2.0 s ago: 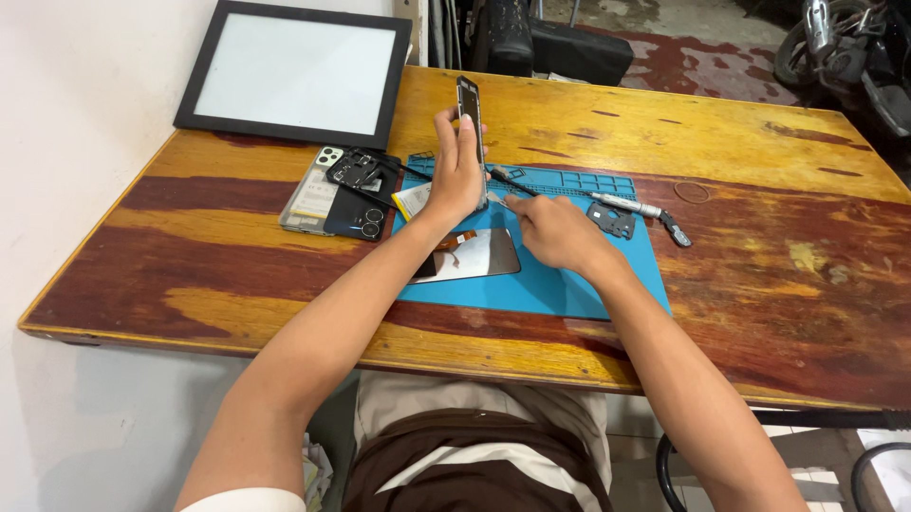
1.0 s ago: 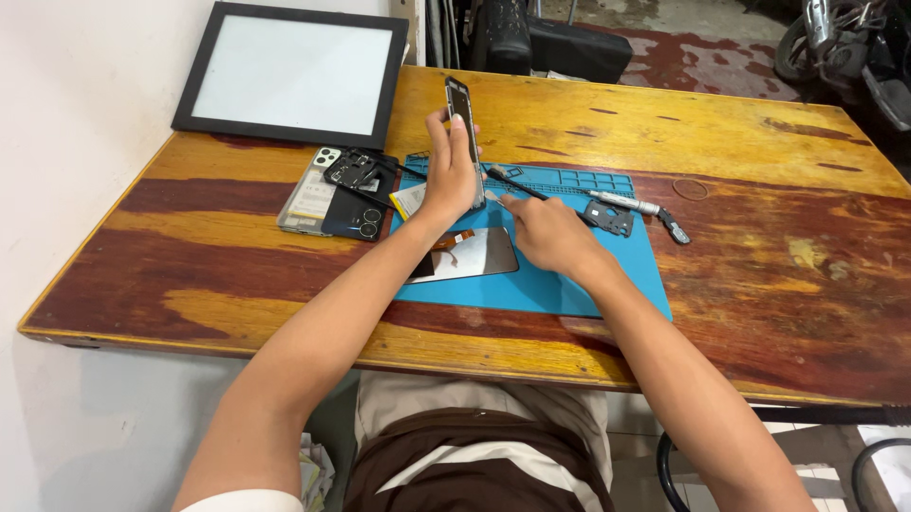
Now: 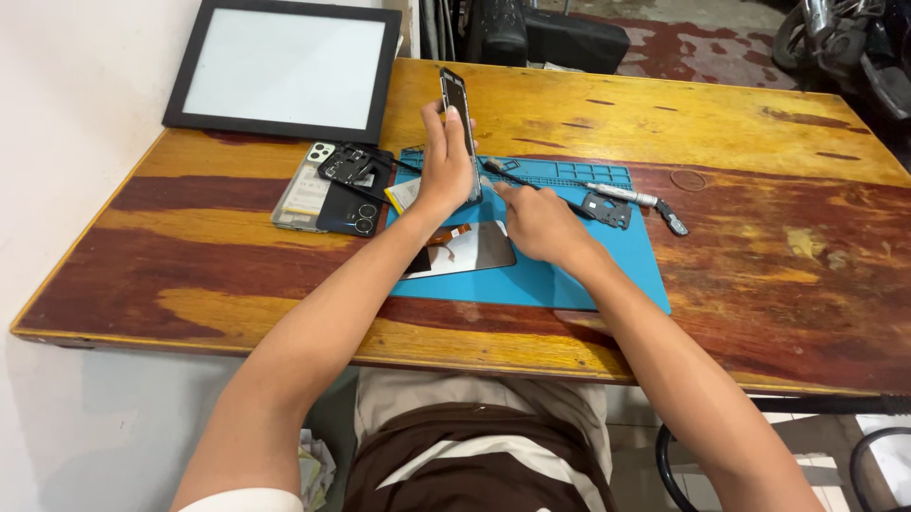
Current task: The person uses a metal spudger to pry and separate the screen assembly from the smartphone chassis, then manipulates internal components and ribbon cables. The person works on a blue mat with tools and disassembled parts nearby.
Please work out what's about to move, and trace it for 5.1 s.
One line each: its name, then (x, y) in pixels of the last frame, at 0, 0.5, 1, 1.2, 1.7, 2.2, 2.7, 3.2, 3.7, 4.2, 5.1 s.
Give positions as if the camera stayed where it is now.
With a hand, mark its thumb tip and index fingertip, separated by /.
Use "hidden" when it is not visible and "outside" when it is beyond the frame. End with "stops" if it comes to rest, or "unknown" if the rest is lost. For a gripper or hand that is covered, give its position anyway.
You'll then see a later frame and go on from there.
smartphone chassis: (461, 131) (464, 135) (466, 130) (465, 128) (467, 130) (466, 133) (507, 146) (509, 144) (491, 136) stops
metal spudger: (490, 185) (500, 170) (495, 170) (495, 180) (505, 187) (513, 191) (537, 196) (522, 194) (514, 193) (520, 192) (497, 210)
left hand: (454, 112)/(458, 106) (450, 111)/(456, 108) (456, 111)/(459, 103) (457, 111)/(461, 104) (455, 111)/(463, 103) (450, 111)/(460, 99) (493, 128)/(519, 124) (494, 129)/(515, 117) (467, 115)/(500, 114) stops
right hand: (516, 207)/(495, 182) (508, 195)/(495, 168) (512, 197)/(495, 170) (512, 200)/(494, 182) (517, 210)/(497, 187) (515, 211)/(500, 193) (527, 206)/(508, 196) (528, 204)/(502, 195) (512, 202)/(490, 194) (515, 202)/(492, 191) (487, 222)/(464, 215)

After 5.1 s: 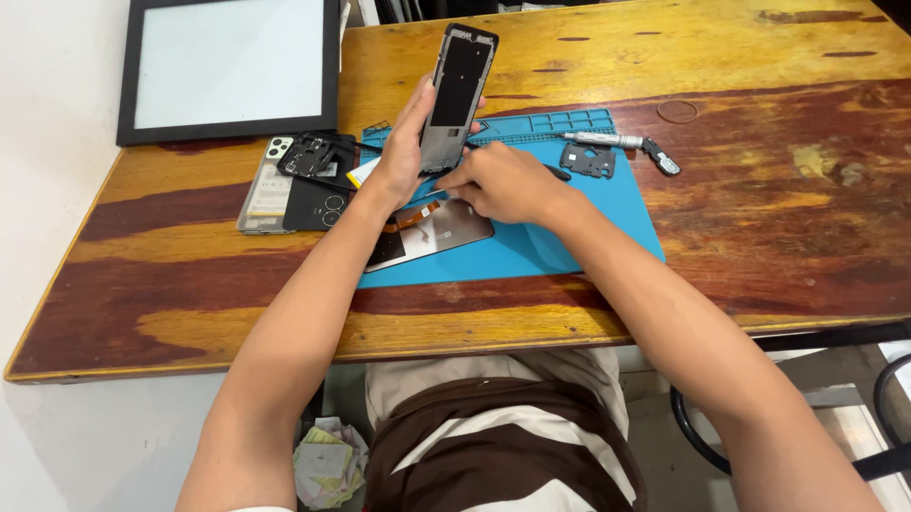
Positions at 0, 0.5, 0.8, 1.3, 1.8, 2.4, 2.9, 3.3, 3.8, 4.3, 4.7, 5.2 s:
smartphone chassis: (455, 101) (444, 65) (438, 54) (426, 70) (443, 106) (441, 110) (444, 114) (466, 110) (470, 133) (469, 128) (468, 161) (465, 161)
metal spudger: (433, 192) (473, 175) (468, 192) (457, 193) (457, 193) (457, 193) (457, 193) (457, 193) (457, 193) (457, 193) hidden hidden
left hand: (425, 83)/(462, 70) (455, 84)/(451, 41) (459, 90)/(443, 37) (457, 94)/(382, 21) (429, 58)/(447, 75) (431, 53)/(440, 63) (405, 66)/(427, 65) (439, 96)/(442, 93) (452, 119)/(454, 100) (446, 97)/(417, 73) (461, 186)/(453, 167) (453, 183)/(452, 175)
right hand: (465, 193)/(441, 189) (513, 175)/(511, 166) (506, 195)/(500, 184) (502, 178)/(505, 172) (505, 168)/(511, 165) (484, 247)/(475, 199) (474, 185)/(499, 158) (470, 163)/(480, 141) (467, 164)/(469, 148) (476, 179)/(468, 130) (479, 201)/(466, 153) (476, 201)/(463, 150)

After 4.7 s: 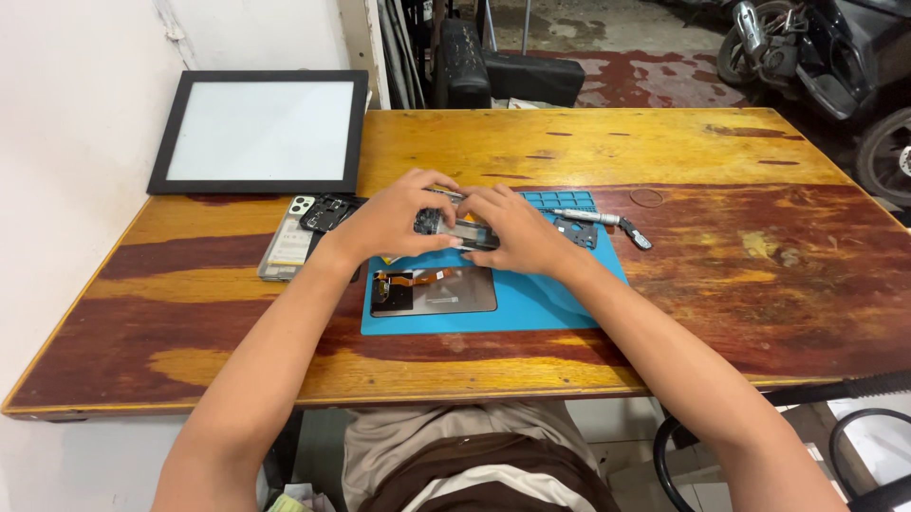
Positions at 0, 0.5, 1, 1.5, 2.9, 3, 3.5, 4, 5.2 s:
smartphone chassis: (460, 226) (457, 226) (462, 229) (456, 232) (441, 232) (442, 232) (439, 238) stops
metal spudger: hidden hidden hidden hidden (510, 242) (512, 240) (510, 199) (487, 205) (471, 217)
left hand: (453, 247)/(447, 230) (445, 244)/(444, 237) (448, 238)/(445, 238) (447, 218)/(448, 211) (432, 213)/(427, 212) stops
right hand: (468, 260)/(458, 219) (465, 261)/(455, 216) (463, 258)/(460, 210) (465, 260)/(462, 206) (524, 255)/(523, 241) (533, 248)/(532, 236) (526, 181)/(527, 178) (498, 189)/(493, 192) (478, 204)/(475, 210)

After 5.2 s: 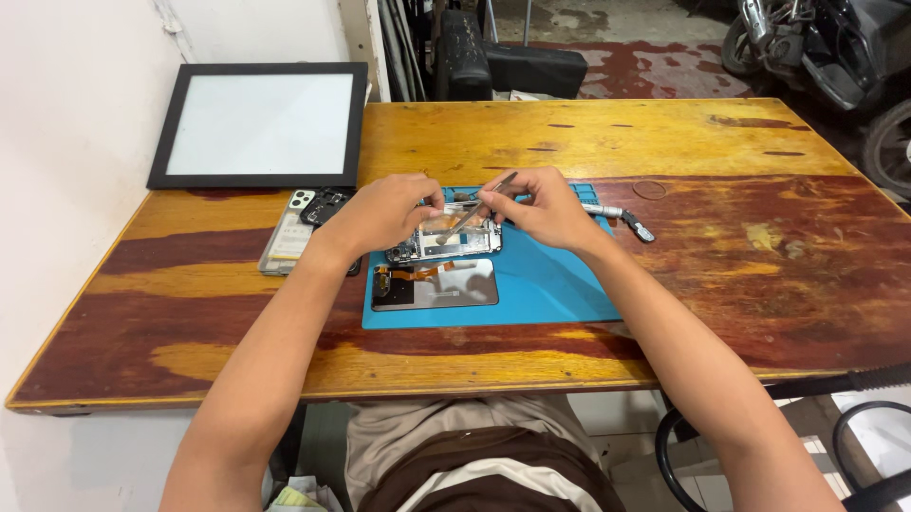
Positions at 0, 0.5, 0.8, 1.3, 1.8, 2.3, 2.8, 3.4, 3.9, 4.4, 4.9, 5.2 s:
metal spudger: (477, 208) (477, 210) (474, 211) (477, 206) (478, 204) (478, 202) (479, 204) (472, 218) (456, 235) (444, 233) stops
right hand: (485, 196)/(481, 202) (487, 199)/(482, 204) (482, 202)/(476, 205) (486, 196)/(481, 201) (485, 195)/(479, 200) (486, 192)/(483, 196) (488, 192)/(484, 196) (479, 214)/(492, 224) (476, 247)/(456, 236) (474, 246)/(452, 237) (472, 248)/(450, 239) (465, 246)/(447, 237)

